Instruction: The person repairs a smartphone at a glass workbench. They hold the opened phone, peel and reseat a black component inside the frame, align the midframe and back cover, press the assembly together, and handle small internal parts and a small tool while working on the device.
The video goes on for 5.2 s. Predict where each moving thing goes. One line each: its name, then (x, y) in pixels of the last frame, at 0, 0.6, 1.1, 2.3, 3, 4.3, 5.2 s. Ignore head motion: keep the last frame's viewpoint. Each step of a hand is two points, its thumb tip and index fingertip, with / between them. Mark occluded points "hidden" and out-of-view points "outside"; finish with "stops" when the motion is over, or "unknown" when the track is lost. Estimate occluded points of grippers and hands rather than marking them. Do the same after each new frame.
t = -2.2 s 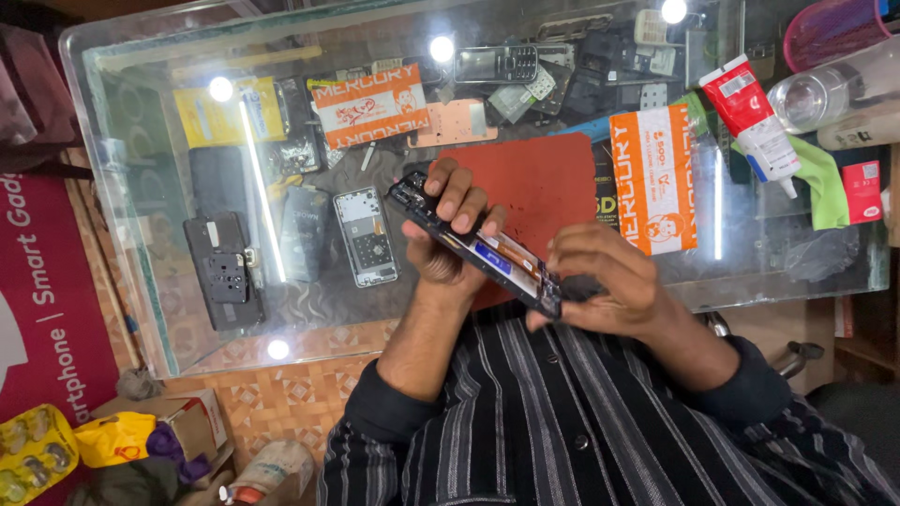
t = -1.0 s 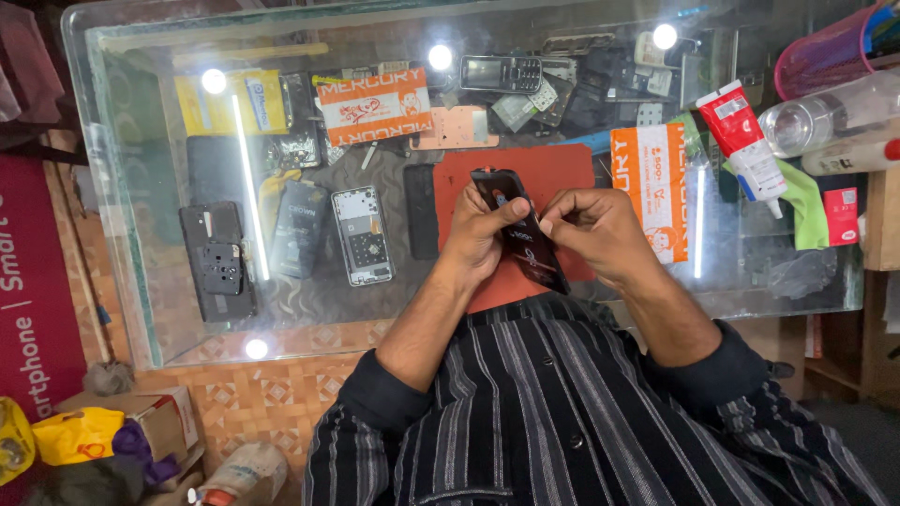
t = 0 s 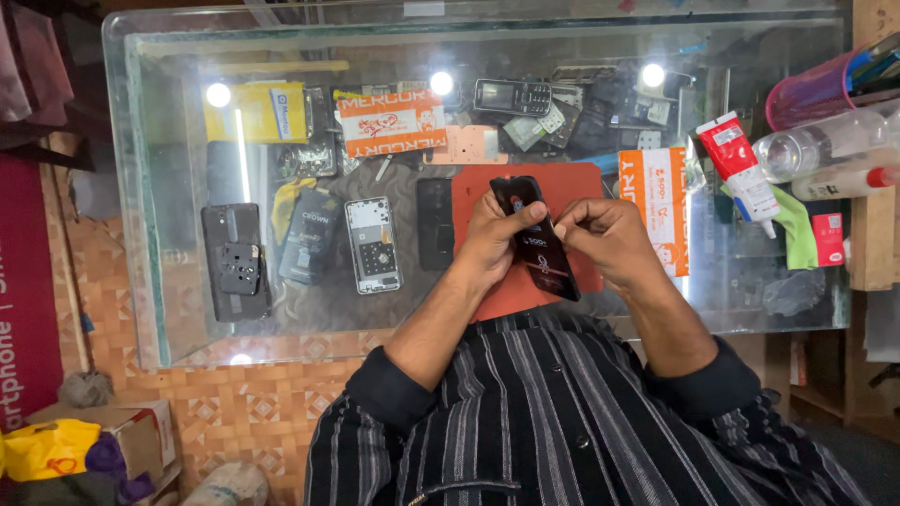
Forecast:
opened black smartphone: (536, 238) (538, 237) (544, 233) (546, 231) (549, 227) (555, 222) (568, 205)
left hand: (542, 208)/(530, 209) (523, 184)/(526, 195) (534, 190)/(533, 188) (547, 185)/(538, 188) (553, 180)/(543, 181) (558, 176)/(555, 178) (485, 161)/(556, 154)
right hand: (561, 231)/(560, 231) (560, 231)/(561, 231) (571, 225)/(571, 225) (574, 222)/(573, 220) (578, 215)/(580, 217) (591, 206)/(589, 207) (589, 208)/(594, 189)

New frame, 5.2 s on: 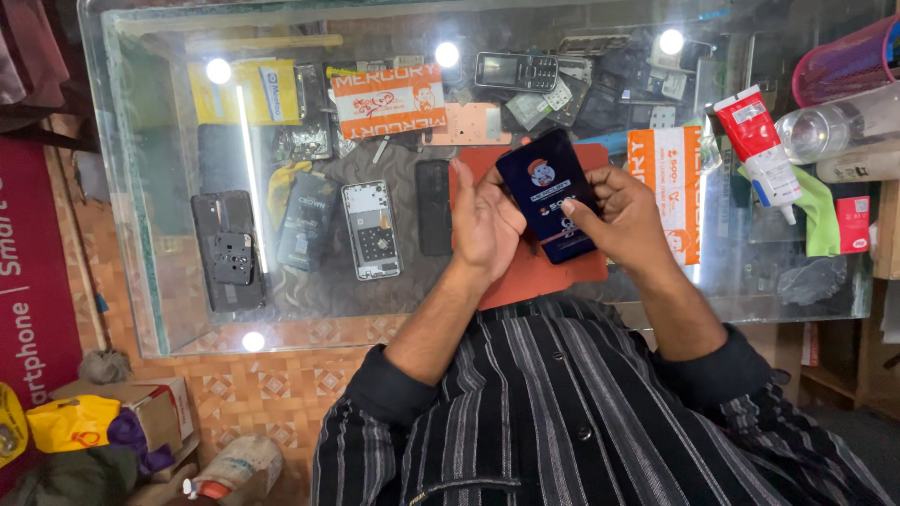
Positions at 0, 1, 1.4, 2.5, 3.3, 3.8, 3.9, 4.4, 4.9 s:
opened black smartphone: (553, 197) (538, 214) (537, 225) stops
silver-white phone midframe: (371, 231) (371, 231) (371, 231) (371, 231) (369, 239) (368, 287) (367, 287) (371, 302) (379, 355)
grey phone back cover: (371, 235) (371, 235) (371, 235) (371, 235) (369, 244) (368, 294) (367, 293) (369, 310) (376, 365)
left hand: (454, 163)/(529, 151) (344, 293)/(363, 308) (398, 297)/(349, 282) (403, 267)/(347, 266) (395, 274)/(337, 260) (392, 313)/(323, 305) (389, 322)/(329, 319) (360, 331)/(345, 325) (367, 394)/(357, 373)
right hand: (568, 205)/(573, 184) (544, 236)/(536, 224) (518, 258)/(517, 238) (546, 276)/(554, 243) (546, 281)/(553, 247) (544, 278)/(548, 244) (541, 281)/(546, 248) (542, 288)/(544, 256) (472, 334)/(460, 308)

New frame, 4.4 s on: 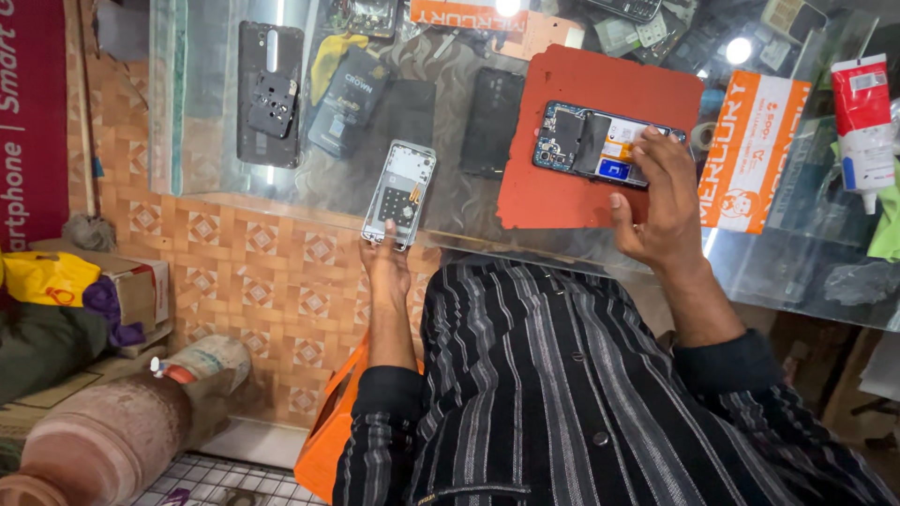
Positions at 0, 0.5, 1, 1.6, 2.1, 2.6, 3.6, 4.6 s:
silver-white phone midframe: (399, 194) (395, 251) (402, 308) (544, 109) (624, 43) (681, 19) (671, 15) (663, 16)
grey phone back cover: (398, 198) (391, 258) (391, 320) (542, 114) (632, 34) outside outside outside
small black phone component: hidden hidden hidden hidden hidden hidden (605, 16) (639, 12)
left hand: (389, 211)/(372, 203) (381, 278)/(373, 257) (375, 354)/(373, 327) (495, 141)/(488, 109) (568, 44)/outside (593, 20)/outside (593, 26)/(597, 10) (612, 22)/(614, 6)
right hand: (618, 193)/(636, 152) (536, 216)/(536, 178) (446, 293)/(413, 242) (627, 77)/(634, 45) (720, 34)/(735, 12) outside outside (669, 4)/outside

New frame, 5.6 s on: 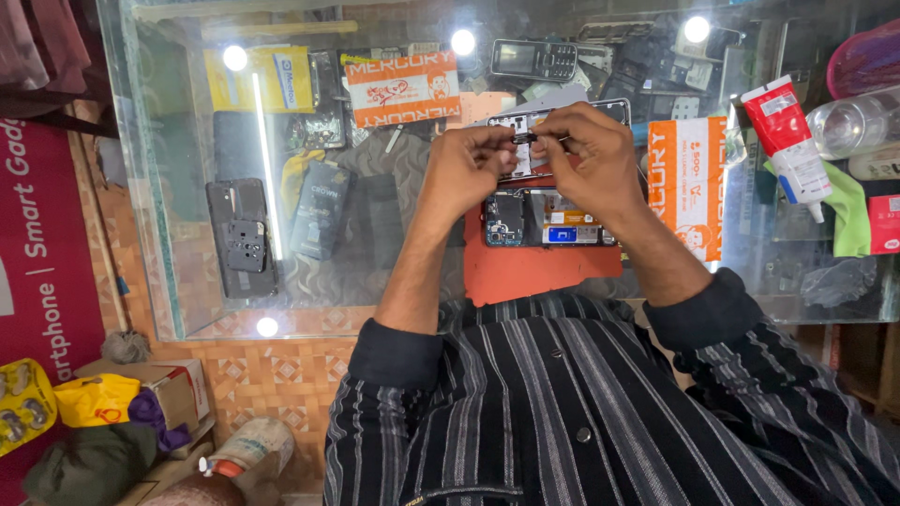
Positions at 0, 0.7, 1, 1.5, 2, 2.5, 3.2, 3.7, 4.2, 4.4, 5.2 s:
small black phone component: (523, 138) (518, 136) (518, 141) (548, 126) (550, 135) (549, 128) (546, 139) (588, 129) (636, 253) (635, 251) (632, 244)
left hand: (505, 151)/(512, 137) (505, 145)/(515, 136) (517, 149)/(521, 138) (501, 138)/(506, 121) (515, 140)/(516, 124) (514, 141)/(518, 123) (533, 144)/(543, 131) (500, 146)/(510, 107) (525, 181)/(505, 108) (564, 233)/(556, 162) (590, 274)/(588, 206)
right hand: (548, 138)/(536, 128) (543, 137)/(532, 127) (538, 143)/(528, 131) (566, 125)/(555, 113) (574, 136)/(570, 122) (567, 135)/(565, 124) (568, 144)/(567, 132) (605, 136)/(610, 120) (643, 236)/(644, 217) (641, 242)/(659, 217) (631, 255)/(637, 236)

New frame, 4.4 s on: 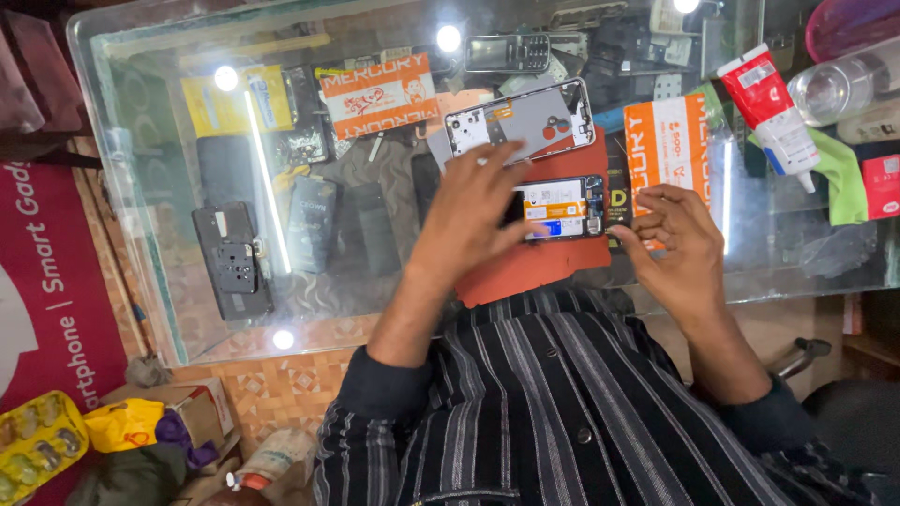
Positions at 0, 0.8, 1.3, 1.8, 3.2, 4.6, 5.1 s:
opened black smartphone: (543, 211) (530, 220) stops
small black phone component: (615, 239) (611, 233) (587, 224) (586, 220) (586, 220) (581, 213) (582, 211)
left hand: (538, 228)/(522, 157) (570, 267)/(560, 198) (577, 257)/(566, 193) (575, 251)/(567, 192) (575, 251)/(567, 190) (572, 247)/(567, 190) (569, 252)/(562, 198)
right hand: (620, 229)/(636, 202) (612, 244)/(615, 223) (590, 240)/(590, 219) (585, 237)/(589, 213) (585, 235)/(585, 217) (591, 230)/(588, 221) (583, 200)/(596, 193)

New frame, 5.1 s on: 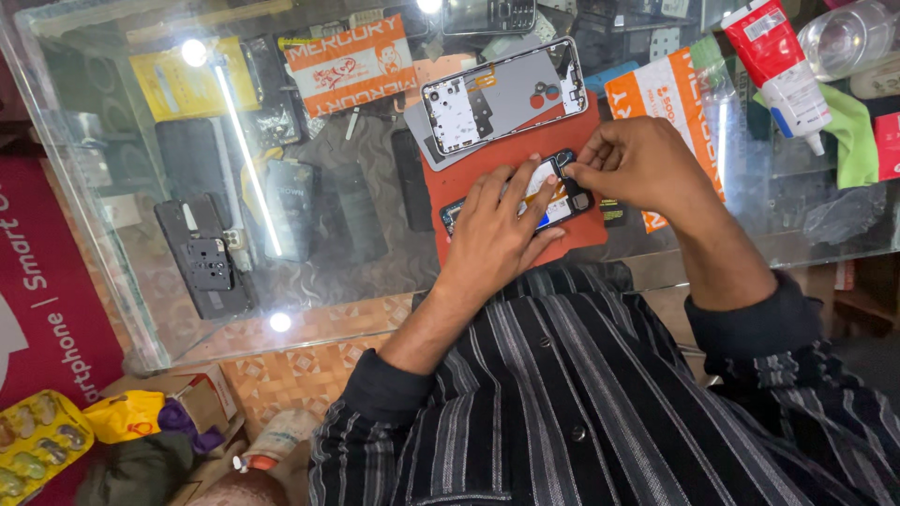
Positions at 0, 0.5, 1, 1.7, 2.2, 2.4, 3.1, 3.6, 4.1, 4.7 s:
silver-white phone midframe: (503, 96) (503, 96) (503, 96) (505, 96) (506, 102) (502, 125) (492, 105) (501, 110) (555, 120) (557, 132)
left hand: (560, 235)/(551, 176) (558, 229)/(557, 184) (560, 229)/(557, 184) (552, 233)/(556, 183) (452, 161)/(403, 121) (454, 155)/(427, 128) (418, 133)/(417, 113) (409, 155)/(417, 119) (458, 216)/(451, 201) (474, 210)/(464, 208)
right hand: (574, 175)/(588, 167) (570, 174)/(588, 163) (566, 167)/(590, 162) (579, 115)/(582, 50) (572, 137)/(557, 42) (561, 156)/(547, 64) (583, 82)/(564, 74) (587, 126)/(572, 120) (633, 137)/(641, 138) (637, 136)/(642, 137)

